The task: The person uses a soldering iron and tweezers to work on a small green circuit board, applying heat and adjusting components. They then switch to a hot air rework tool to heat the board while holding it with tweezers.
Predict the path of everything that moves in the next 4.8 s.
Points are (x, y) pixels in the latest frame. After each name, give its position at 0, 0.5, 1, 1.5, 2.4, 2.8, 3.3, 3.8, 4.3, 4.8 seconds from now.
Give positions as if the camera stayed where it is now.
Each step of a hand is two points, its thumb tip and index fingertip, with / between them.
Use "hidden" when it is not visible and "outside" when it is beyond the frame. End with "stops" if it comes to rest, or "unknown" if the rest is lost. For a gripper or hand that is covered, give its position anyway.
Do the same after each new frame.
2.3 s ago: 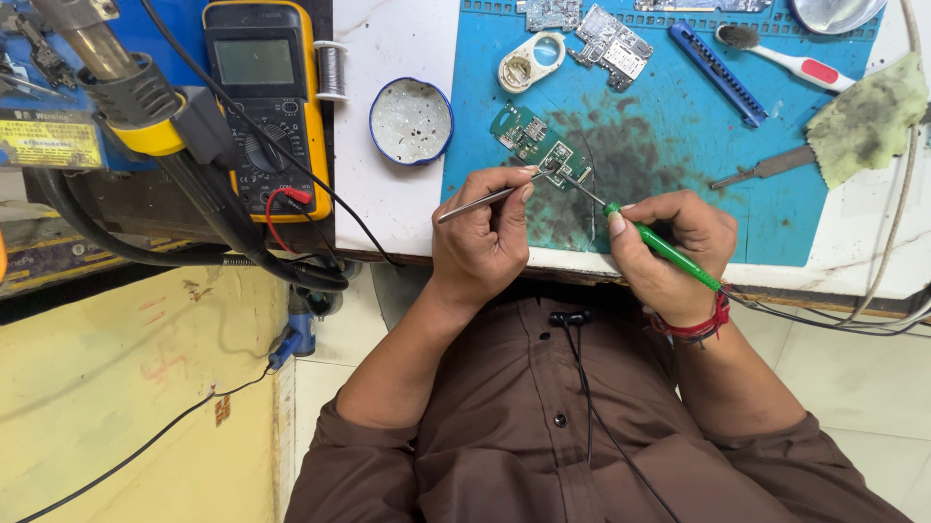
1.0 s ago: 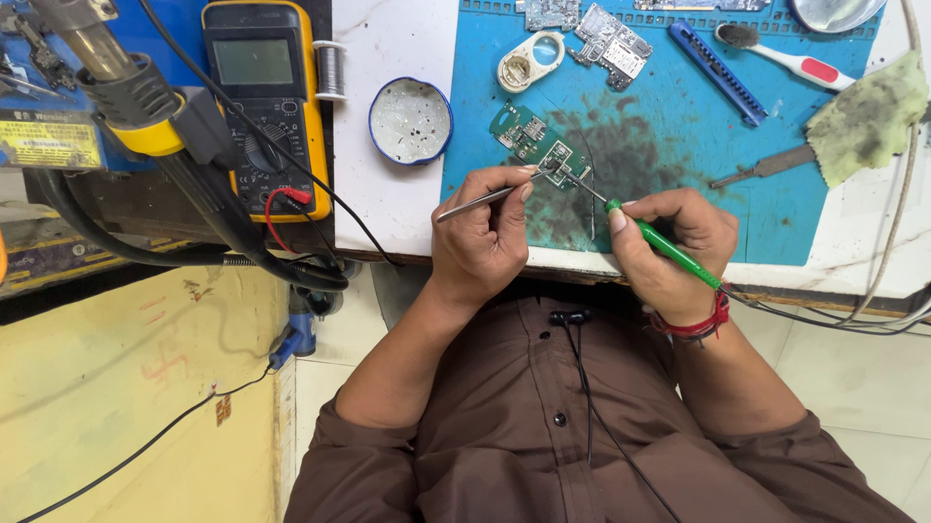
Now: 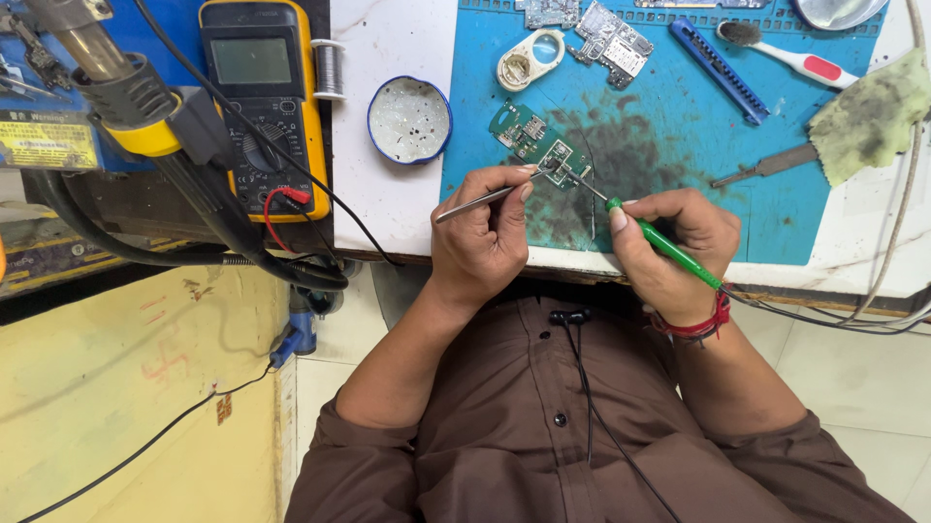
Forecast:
small green circuit board: (540, 145) (540, 145) (540, 145) (540, 145) (540, 145) (540, 145) (540, 145) (543, 168) (548, 167) (551, 160)
metal tweezers: (486, 198) (486, 197) (486, 197) (485, 198) (485, 199) (484, 198) (489, 202) (459, 192) (490, 189) (503, 194)
green-handled soldering iron: (644, 230) (646, 230) (645, 229) (643, 236) (648, 241) (645, 239) (656, 234) (609, 176) (672, 181) (644, 238)
left hand: (527, 184)/(522, 172) (527, 184)/(522, 172) (527, 184)/(522, 172) (526, 184)/(521, 173) (527, 183)/(522, 172) (527, 183)/(521, 172) (527, 187)/(522, 175) (503, 186)/(495, 170) (533, 180)/(527, 168) (545, 181)/(540, 169)
right hand: (620, 212)/(633, 210) (621, 210)/(635, 209) (620, 213)/(634, 211) (617, 215)/(629, 215) (621, 219)/(635, 222) (618, 218)/(631, 219) (630, 213)/(636, 204) (593, 178)/(580, 138) (658, 192)/(668, 147) (624, 224)/(640, 219)

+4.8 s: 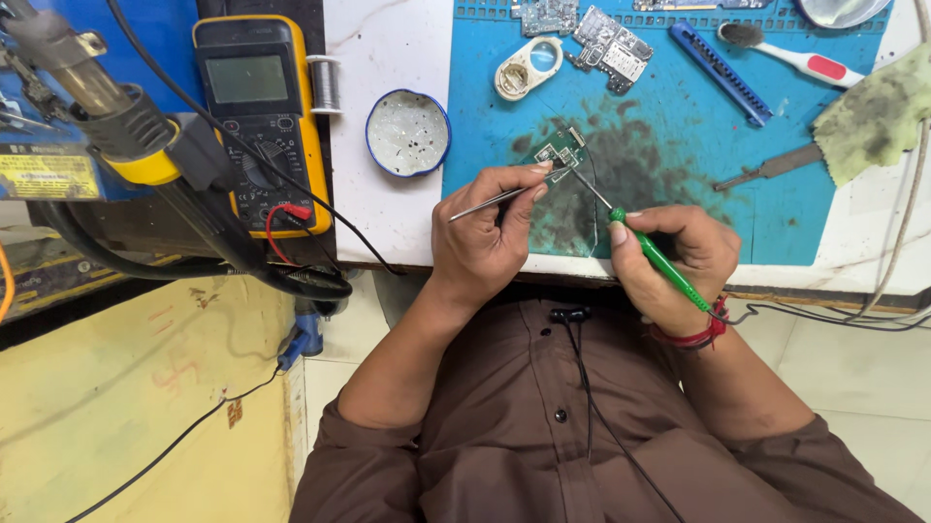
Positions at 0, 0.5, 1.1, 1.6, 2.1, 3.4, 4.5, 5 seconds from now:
small green circuit board: (544, 164) (544, 163) (542, 163) (542, 163) (541, 164) (543, 164) (540, 199) (546, 185)
metal tweezers: (498, 199) (489, 197) (488, 196) (488, 196) (489, 198) (488, 198) (485, 205) (473, 178)
green-handled soldering iron: (640, 240) (638, 237) (637, 237) (634, 237) (636, 237) (634, 239) (597, 228) (607, 205)
left hand: (540, 185)/(534, 173) (534, 182)/(528, 171) (533, 183)/(524, 173) (532, 184)/(524, 174) (533, 183)/(524, 173) (534, 185)/(525, 174) (524, 196)/(516, 180) (512, 171)/(506, 154)
right hand: (621, 225)/(636, 221) (620, 220)/(633, 217) (616, 219)/(628, 217) (615, 220)/(627, 216) (616, 221)/(627, 218) (616, 222)/(627, 218) (574, 237)/(573, 192) (585, 218)/(579, 175)

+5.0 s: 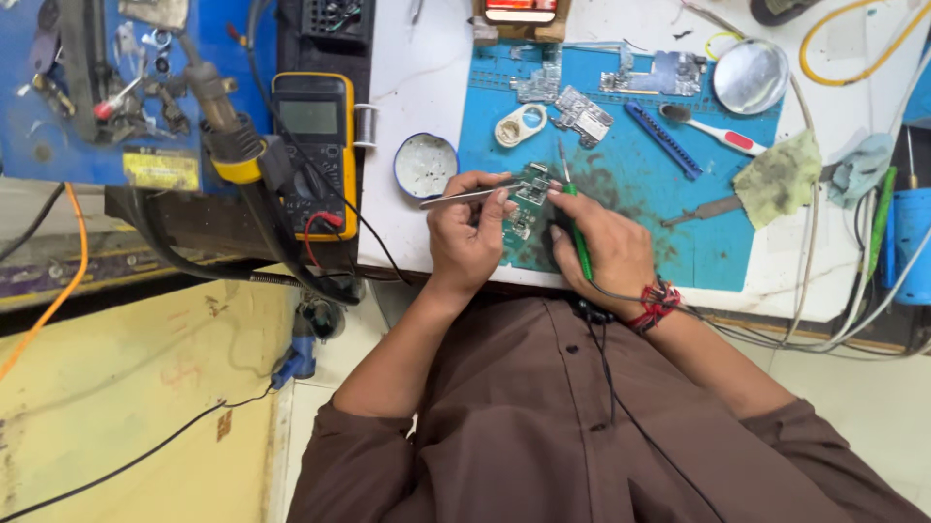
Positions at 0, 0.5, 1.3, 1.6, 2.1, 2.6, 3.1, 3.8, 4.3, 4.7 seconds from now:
small green circuit board: (528, 202) (532, 197) (530, 186) stops
metal tweezers: (470, 195) (481, 172) stops
green-handled soldering iron: (575, 221) (633, 224) (616, 231) (615, 231) (614, 230) (616, 229) stops
left hand: (501, 191)/(497, 177) (513, 170)/(513, 164) stops
right hand: (557, 232)/(554, 196) (610, 209)/(616, 198) (595, 218)/(605, 218) (593, 217)/(605, 218) (593, 218)/(603, 218) (595, 218)/(606, 217) (593, 216)/(604, 216) (596, 212)/(609, 212) stops

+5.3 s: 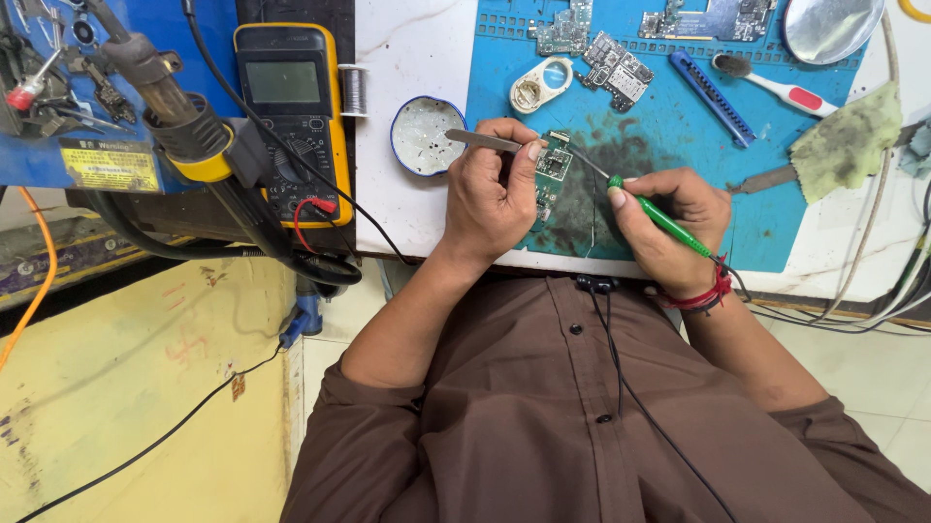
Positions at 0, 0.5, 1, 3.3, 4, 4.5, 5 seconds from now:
small green circuit board: (550, 174) (551, 175) (553, 180) (583, 224) (560, 183) (552, 180) (554, 177)
metal tweezers: (495, 142) (495, 144) (497, 145) (410, 382) (484, 174) (480, 178) (488, 172)
dark grey soldering iron: hidden hidden hidden hidden (747, 239) (749, 261) (786, 244)
left hand: (536, 142)/(532, 139) (536, 143)/(532, 140) (538, 144)/(533, 141) (438, 374)/(413, 355) (525, 174)/(515, 159) (521, 174)/(512, 160) (526, 167)/(518, 155)
right hand: (620, 191)/(632, 188) (621, 191)/(634, 188) (621, 193)/(633, 191) outside (716, 217)/(722, 203) (712, 242)/(722, 216) (756, 199)/(734, 207)

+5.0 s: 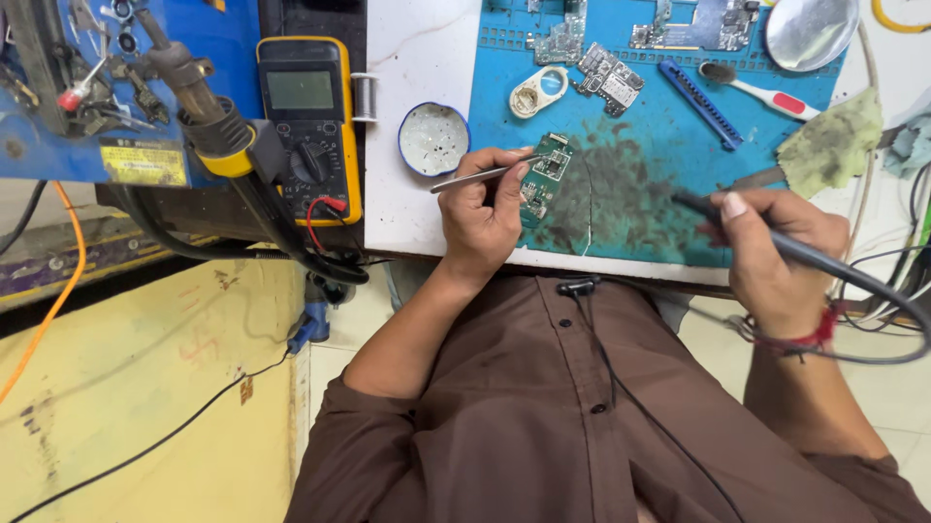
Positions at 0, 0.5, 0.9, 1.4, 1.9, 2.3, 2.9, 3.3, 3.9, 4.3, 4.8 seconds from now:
dark grey soldering iron: (764, 240) (664, 212) (659, 217) (657, 223) stops
right hand: (735, 198)/(715, 206) (628, 186)/(638, 169) (618, 185)/(632, 175) (618, 193)/(633, 190) (609, 193)/(620, 188) (609, 192)/(620, 188) (608, 191)/(621, 186) (602, 190)/(611, 182) (610, 190)/(622, 181) (598, 181)/(614, 181) (598, 177)/(612, 179)

